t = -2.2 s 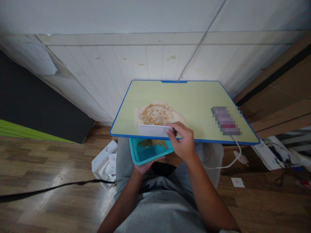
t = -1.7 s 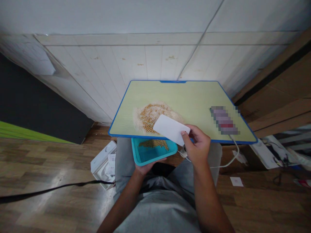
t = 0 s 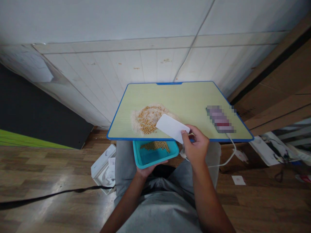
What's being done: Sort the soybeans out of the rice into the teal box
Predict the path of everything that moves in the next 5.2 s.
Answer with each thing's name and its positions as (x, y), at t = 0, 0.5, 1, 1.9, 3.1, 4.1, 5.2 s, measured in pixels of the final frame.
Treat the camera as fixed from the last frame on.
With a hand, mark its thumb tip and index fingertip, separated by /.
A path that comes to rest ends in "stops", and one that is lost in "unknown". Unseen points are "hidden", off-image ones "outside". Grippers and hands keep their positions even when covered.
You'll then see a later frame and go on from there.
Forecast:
white rectangular scraper card: (173, 129) (177, 126) (179, 128) (184, 132) (176, 131) (173, 126) (177, 125)
right hand: (182, 130)/(179, 129) (185, 130)/(183, 127) (187, 131)/(185, 129) (192, 135)/(190, 132) (184, 133)/(181, 132) (181, 129)/(178, 127) (186, 127)/(183, 125)

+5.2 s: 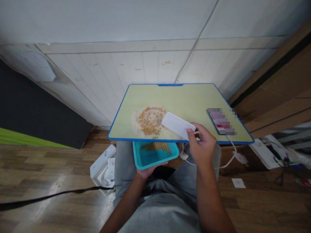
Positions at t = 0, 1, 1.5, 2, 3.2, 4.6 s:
white rectangular scraper card: (178, 126) (171, 130) (170, 130) (168, 133) (166, 134) (179, 128)
right hand: (187, 128)/(184, 126) (180, 131)/(177, 129) (178, 131)/(176, 129) (176, 132)/(173, 131) (175, 132)/(171, 132) (188, 130)/(186, 128)

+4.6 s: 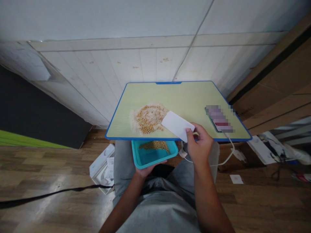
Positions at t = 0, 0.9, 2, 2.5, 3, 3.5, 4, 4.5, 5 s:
white rectangular scraper card: (178, 126) (172, 130) (168, 131) (167, 130) (165, 131) (165, 132) (167, 132) (165, 133) (162, 133)
right hand: (186, 128)/(184, 126) (181, 129)/(178, 128) (176, 131)/(174, 130) (175, 130)/(172, 129) (174, 130)/(170, 130) (174, 131)/(171, 131) (176, 131)/(173, 131) (174, 132)/(171, 132) (170, 131)/(167, 133)

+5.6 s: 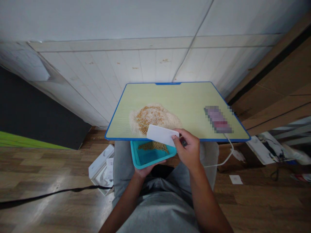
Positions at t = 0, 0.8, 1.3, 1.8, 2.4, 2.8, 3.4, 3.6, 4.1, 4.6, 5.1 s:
white rectangular scraper card: (163, 135) (168, 135) (165, 134) (177, 127) (172, 128) (169, 124) (163, 124) (162, 122) (159, 124) (160, 125) (161, 126)
right hand: (172, 134)/(169, 134) (177, 133)/(174, 133) (175, 134)/(171, 133) (185, 129)/(184, 127) (180, 129)/(178, 128) (177, 127)/(174, 125) (170, 124)/(168, 123) (169, 123)/(166, 122) (168, 123)/(164, 123) (168, 124)/(165, 123) (170, 125)/(166, 124)

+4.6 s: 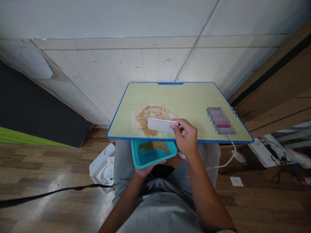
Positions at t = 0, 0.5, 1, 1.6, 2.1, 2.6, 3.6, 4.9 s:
white rectangular scraper card: (163, 125) (164, 126) (167, 128) (168, 130) (170, 132) (173, 133) (173, 133) (171, 131)
right hand: (171, 124)/(167, 123) (172, 125)/(169, 124) (175, 126)/(172, 126) (177, 129)/(173, 128) (179, 129)/(176, 129) (182, 130)/(179, 131) (182, 130)/(180, 131) (180, 130)/(178, 130)

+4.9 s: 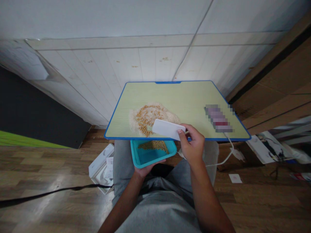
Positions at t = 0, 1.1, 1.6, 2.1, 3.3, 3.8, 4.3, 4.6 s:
white rectangular scraper card: (169, 129) (165, 131) (162, 134) (174, 129) (161, 128) (161, 130) stops
right hand: (178, 129)/(175, 128) (174, 130)/(171, 129) (171, 134)/(168, 133) (183, 129)/(180, 128) (170, 128)/(166, 127) (170, 130)/(167, 129) (171, 131)/(167, 130) (171, 131)/(168, 131)

